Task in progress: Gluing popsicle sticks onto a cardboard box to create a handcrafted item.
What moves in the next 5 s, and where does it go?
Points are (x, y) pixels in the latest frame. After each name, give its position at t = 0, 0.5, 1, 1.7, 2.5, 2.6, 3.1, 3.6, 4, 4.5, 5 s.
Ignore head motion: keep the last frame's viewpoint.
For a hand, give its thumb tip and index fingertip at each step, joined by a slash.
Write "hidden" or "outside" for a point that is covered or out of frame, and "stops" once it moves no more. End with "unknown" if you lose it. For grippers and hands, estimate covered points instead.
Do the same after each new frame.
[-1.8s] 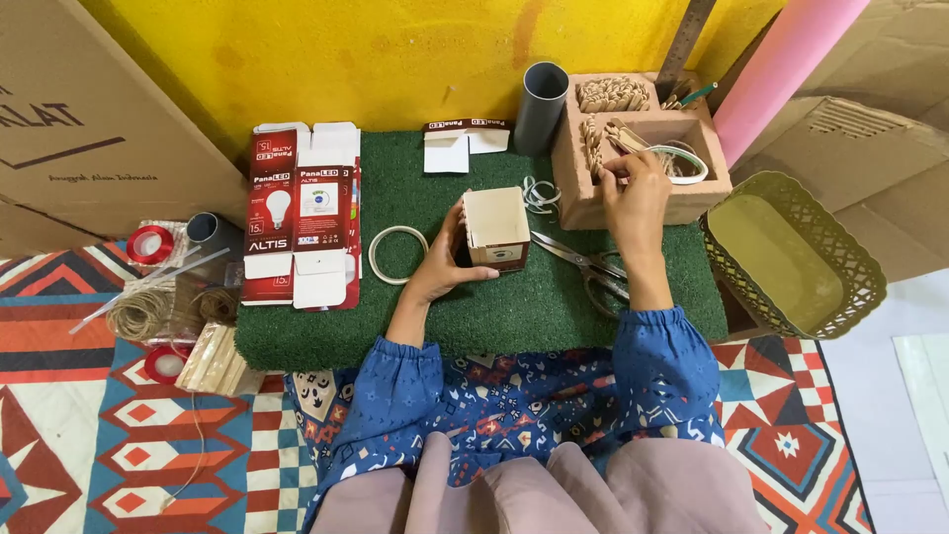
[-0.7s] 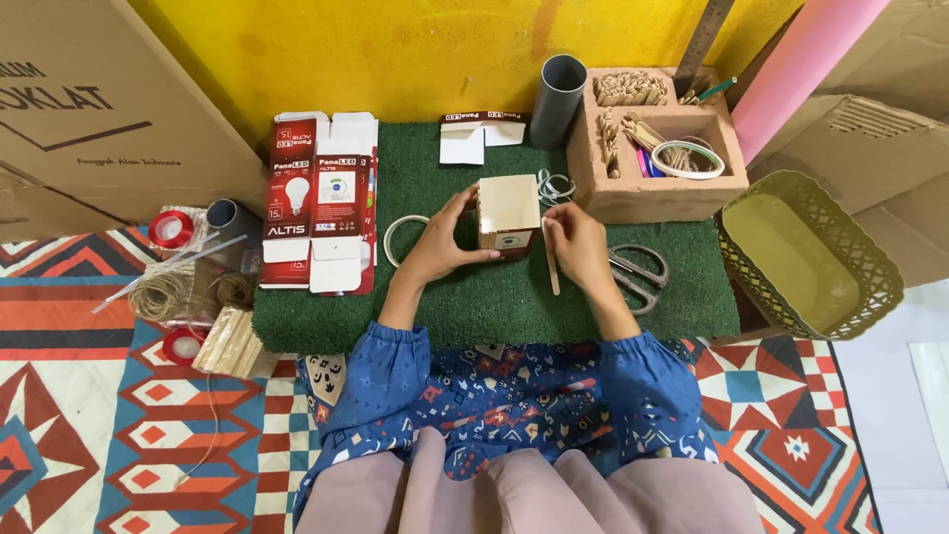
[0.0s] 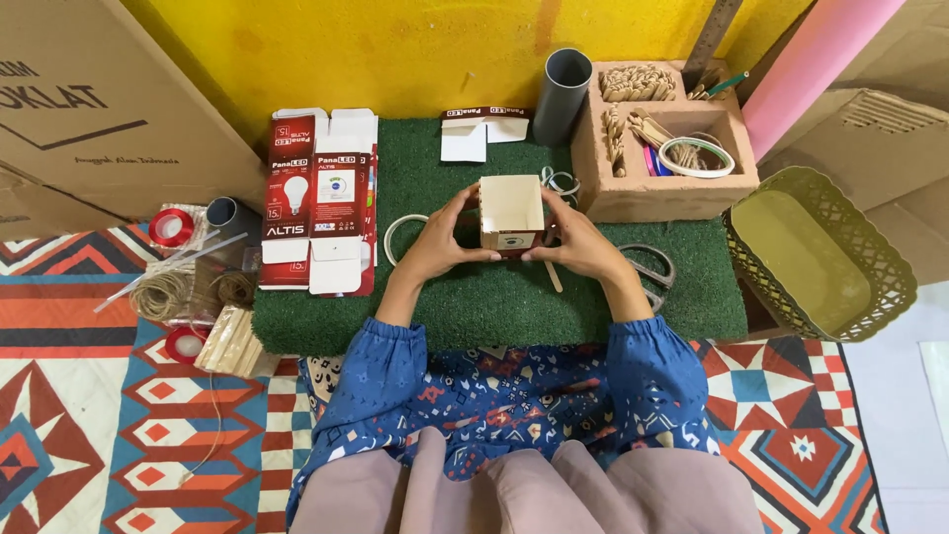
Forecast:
small red cardboard box with popsicle sticks: (512, 217) (512, 217) (508, 217) (506, 217) (506, 217) (506, 217) (503, 228) (491, 228) stops
thin white double-sided tape roll: (414, 242) (414, 242) (414, 242) (414, 242) (476, 305) (475, 314) (416, 283) (409, 264) (445, 282) (489, 296) (503, 292)
left hand: (498, 261)/(483, 187) (498, 264)/(482, 189) (494, 271)/(479, 185) (435, 232)/(438, 209) (483, 316)/(481, 297) (479, 319)/(478, 300) (413, 269)/(420, 260) (405, 251)/(414, 246) (450, 274)/(457, 271) (518, 287)/(503, 293) (523, 295)/(516, 293)
right hand: (528, 258)/(529, 182) (529, 259)/(529, 184) (532, 259)/(533, 184) (532, 258)/(548, 185) (520, 279)/(538, 237) (514, 266)/(558, 203) (515, 241)/(521, 213) (490, 227)/(512, 229) (507, 218)/(531, 209) (512, 297)/(510, 286) (523, 303)/(518, 296)

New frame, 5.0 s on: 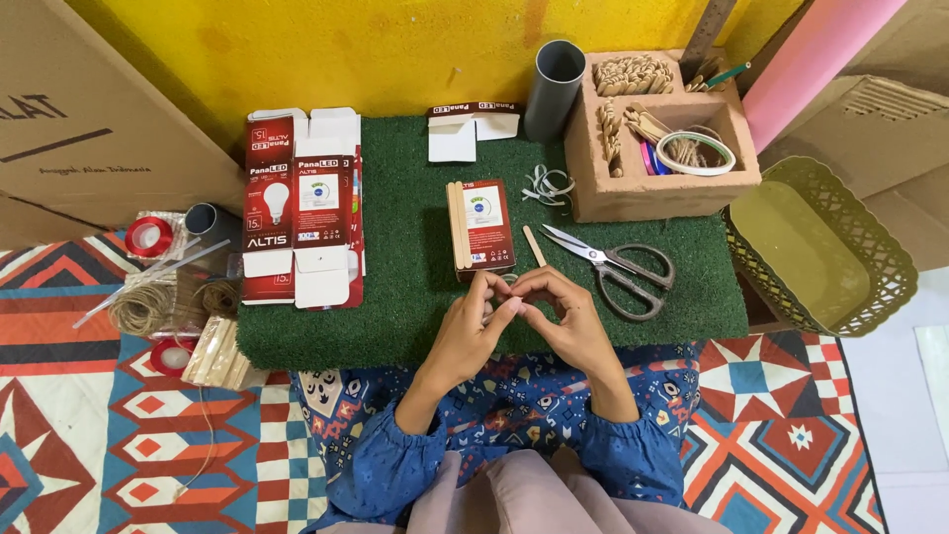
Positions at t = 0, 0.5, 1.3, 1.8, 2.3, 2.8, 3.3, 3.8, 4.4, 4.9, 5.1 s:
gray-handled scissors: (608, 263) (608, 263) (608, 263) (608, 263) (605, 257) (604, 269) (568, 339) (568, 338) (557, 330) (560, 319) (565, 318)
short strip of white tape: hidden hidden hidden hidden (520, 284) (517, 283) (529, 282) (533, 289) (536, 282) (538, 272) (541, 267)
right hand: (517, 304)/(512, 298) (532, 289)/(527, 291) (534, 288)/(528, 296) (539, 303)/(525, 291) (604, 284)/(615, 265) (614, 297)/(626, 271) (573, 384)/(579, 351) (571, 379)/(574, 352) (554, 368)/(558, 341) (555, 359)/(562, 331) (557, 358)/(568, 328)

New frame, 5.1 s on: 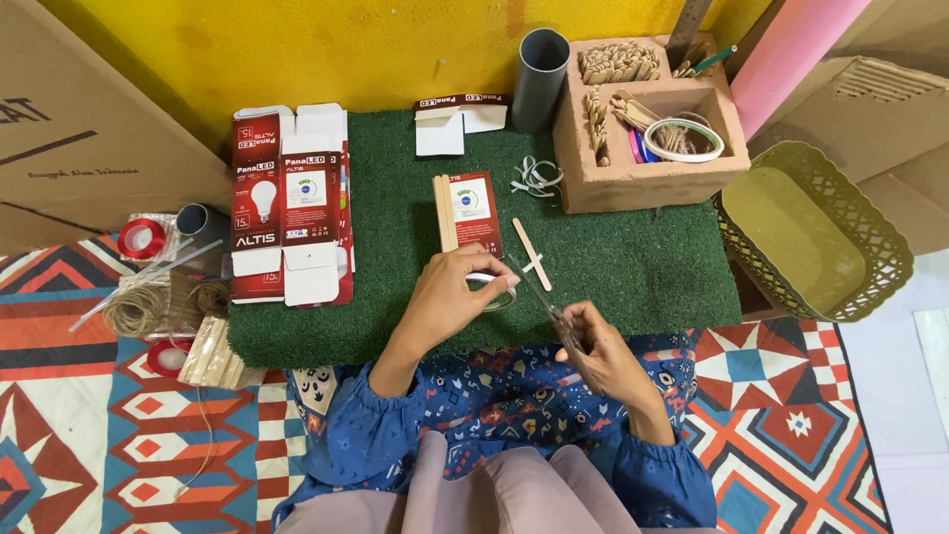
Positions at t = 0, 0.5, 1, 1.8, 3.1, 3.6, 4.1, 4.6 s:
thin white double-sided tape roll: (488, 286) (375, 256) (384, 245) stops
gray-handled scissors: (556, 314) (593, 268) (595, 255) stops
short strip of white tape: (532, 264) (561, 228) (556, 219) (531, 190) (537, 239) (528, 246) stops
left hand: (504, 278)/(508, 282) (398, 262)/(411, 257) (415, 245)/(405, 225) (538, 198)/(531, 196) (544, 284)/(536, 272) stops
right hand: (549, 354)/(560, 325) (596, 303)/(617, 275) (594, 288)/(615, 257) (595, 282)/(617, 247) (540, 241)/(532, 232) (539, 251)/(527, 242) (537, 254)/(526, 244) (537, 253)/(525, 222)

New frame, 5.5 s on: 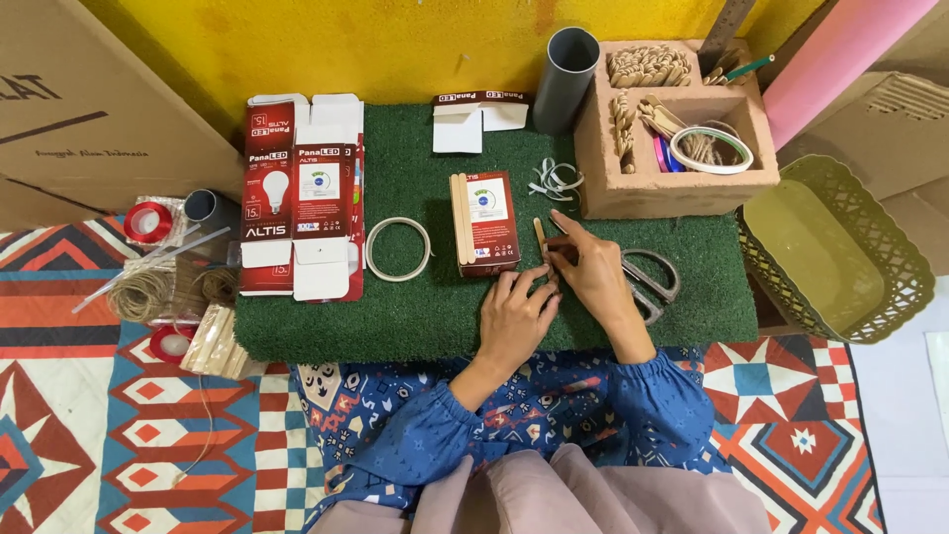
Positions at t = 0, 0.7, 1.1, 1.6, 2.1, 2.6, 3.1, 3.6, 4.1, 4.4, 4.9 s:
wooden popsicle stick: (544, 254) (546, 254) (547, 254) (562, 269) (561, 283) (559, 277) (553, 279) stops
short strip of white tape: (544, 252) (546, 254) (547, 254) (560, 272) (561, 283) hidden hidden hidden hidden hidden hidden
left hand: (556, 292)/(551, 287) (557, 288)/(553, 281) (554, 294)/(549, 287) (561, 291)/(562, 282) (538, 301)/(549, 297) (534, 307)/(542, 308) (530, 310)/(534, 313) stops
right hand: (553, 259)/(550, 211) (543, 235)/(544, 219) (547, 237)/(543, 216) (560, 256)/(575, 233) (582, 263)/(596, 249) (550, 299)/(550, 295) (550, 298)/(543, 296) (549, 301)/(544, 300) (542, 307)/(542, 309) stops

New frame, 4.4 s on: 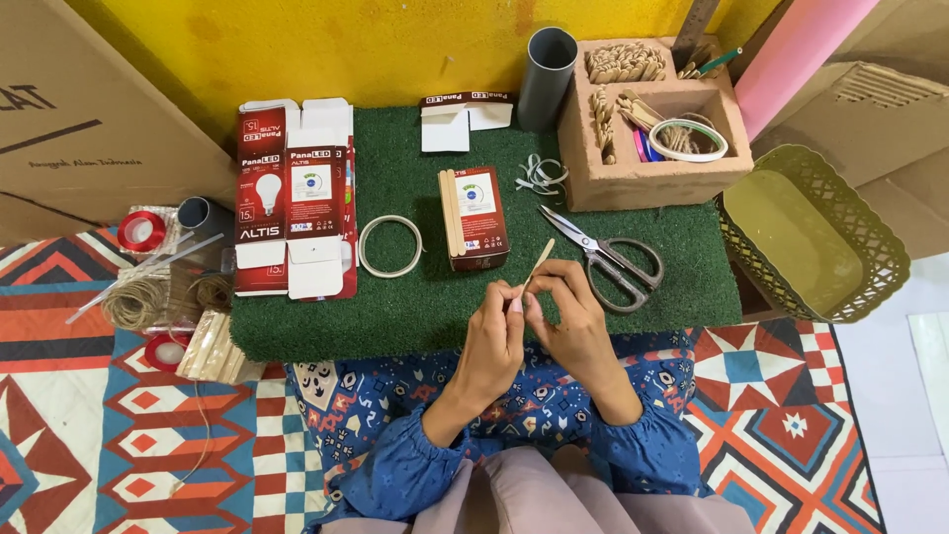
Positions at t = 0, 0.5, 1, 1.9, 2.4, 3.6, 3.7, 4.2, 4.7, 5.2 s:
wooden popsicle stick: (537, 268) (535, 268) (538, 275) (542, 291) (542, 293) (536, 259) (534, 252) (464, 215) (449, 213) (481, 216)
left hand: (517, 300)/(523, 300) (514, 298)/(521, 298) (511, 302)/(518, 307) (525, 311)/(523, 315) (525, 314)/(524, 319) (508, 286)/(510, 293) (505, 284)/(509, 291) (447, 248)/(460, 251) (435, 243)/(449, 243) (482, 243)/(477, 239)
right hand: (530, 290)/(529, 290) (530, 294)/(524, 294) (538, 290)/(538, 282) (537, 298)/(544, 296) (541, 298)/(546, 295) (535, 267)/(532, 267) (532, 269)/(531, 269) (552, 181)/(555, 180) (525, 145)/(530, 152) (486, 216)/(490, 198)

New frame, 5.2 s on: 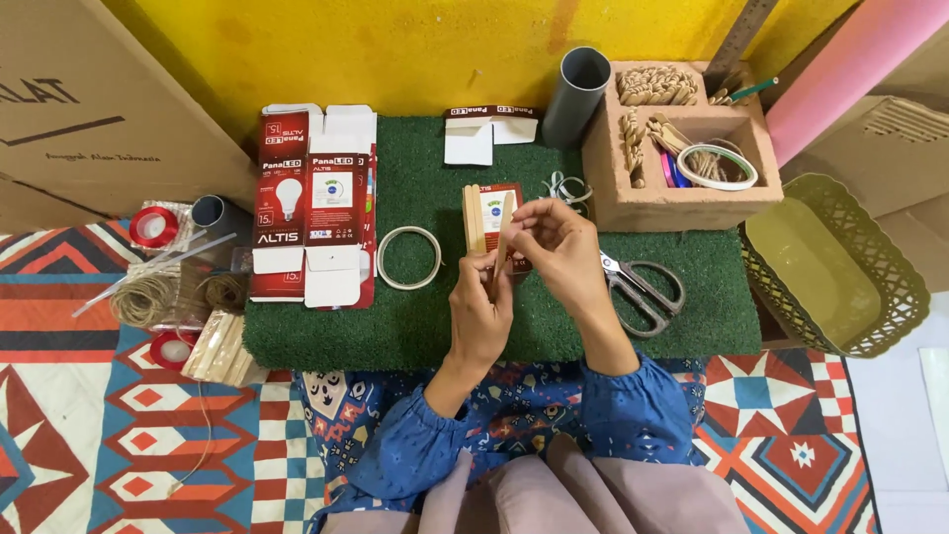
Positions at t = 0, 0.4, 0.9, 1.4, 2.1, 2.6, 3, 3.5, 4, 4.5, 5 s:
wooden popsicle stick: (504, 236) (499, 225) (489, 226) (490, 226) (491, 228) (488, 228) (485, 226) (490, 232) stops
left hand: (504, 264)/(499, 259) (497, 301)/(463, 181) (498, 281)/(482, 178) (498, 278)/(483, 180) (497, 279)/(482, 181) (499, 282)/(483, 181) stops
right hand: (509, 236)/(513, 217) (512, 212)/(504, 195) (497, 212)/(489, 202) (493, 214)/(489, 202) (497, 217)/(488, 207) (493, 220)/(488, 208) (497, 229)/(488, 215) (494, 234)/(487, 187) (494, 228)/(491, 179) (490, 230)/(482, 182) (490, 231)/(481, 179)

